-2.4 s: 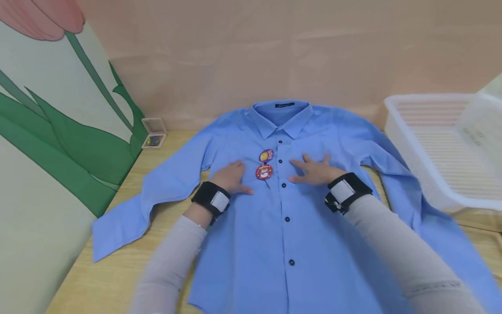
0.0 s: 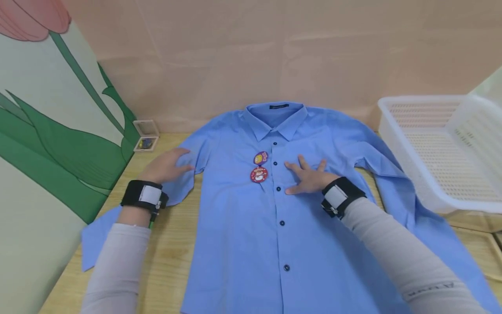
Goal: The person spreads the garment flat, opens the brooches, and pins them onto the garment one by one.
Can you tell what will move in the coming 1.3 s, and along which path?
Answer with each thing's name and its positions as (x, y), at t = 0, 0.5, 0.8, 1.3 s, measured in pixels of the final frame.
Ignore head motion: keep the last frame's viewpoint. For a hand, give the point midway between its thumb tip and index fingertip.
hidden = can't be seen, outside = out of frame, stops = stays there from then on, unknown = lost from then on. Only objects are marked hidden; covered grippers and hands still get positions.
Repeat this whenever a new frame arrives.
left hand: (204, 158) (189, 151) (179, 146) (170, 143)

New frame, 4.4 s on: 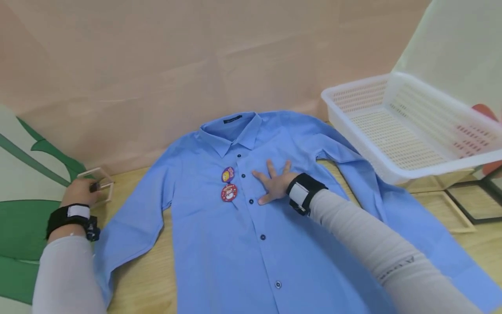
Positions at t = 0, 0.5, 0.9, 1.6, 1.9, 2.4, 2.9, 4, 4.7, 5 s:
dark round brooch with white back: (94, 187) (112, 182) (131, 180) (164, 183) (176, 182) (203, 187) (224, 192) (251, 203) (244, 195) (242, 193)
left hand: (111, 189) (134, 182) (151, 182) (184, 183) (197, 182) (222, 188) (243, 193) (272, 205) (261, 197) (259, 194)
right hand: (268, 187) (269, 186) (268, 185) (267, 184) (268, 184) (267, 184) (268, 185) (268, 183) (256, 202) (257, 201)

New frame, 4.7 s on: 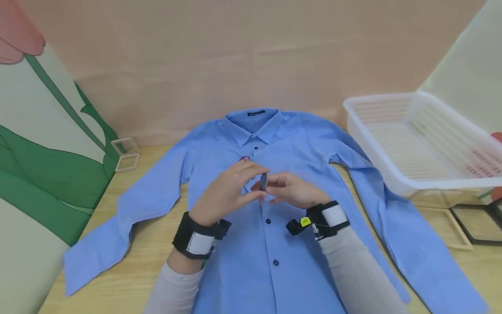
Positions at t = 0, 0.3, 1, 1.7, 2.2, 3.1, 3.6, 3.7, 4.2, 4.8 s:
dark round brooch with white back: (264, 181) (262, 179) (262, 171) (259, 168) (264, 166) (262, 169) (261, 168) (261, 166) (260, 167) (244, 166)
left hand: (280, 184) (278, 181) (274, 173) (262, 171) (266, 173) (263, 173) (264, 172) (264, 168) (270, 166) (259, 165)
right hand: (272, 190) (274, 188) (278, 178) (277, 171) (274, 165) (270, 166) (272, 167) (272, 165) (273, 167) (264, 178)

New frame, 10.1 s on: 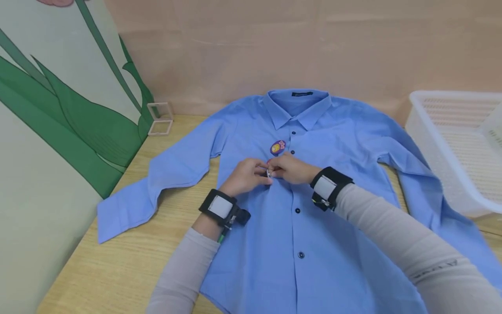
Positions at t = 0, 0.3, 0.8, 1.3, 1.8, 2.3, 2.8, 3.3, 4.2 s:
left hand: (285, 174) (284, 172) (284, 170) (286, 173) (289, 173) (290, 174) (289, 176) (289, 176) (296, 184)
right hand: (284, 176) (284, 176) (287, 175) (286, 175) (288, 175) (289, 176) (288, 176) (288, 176) (313, 170)

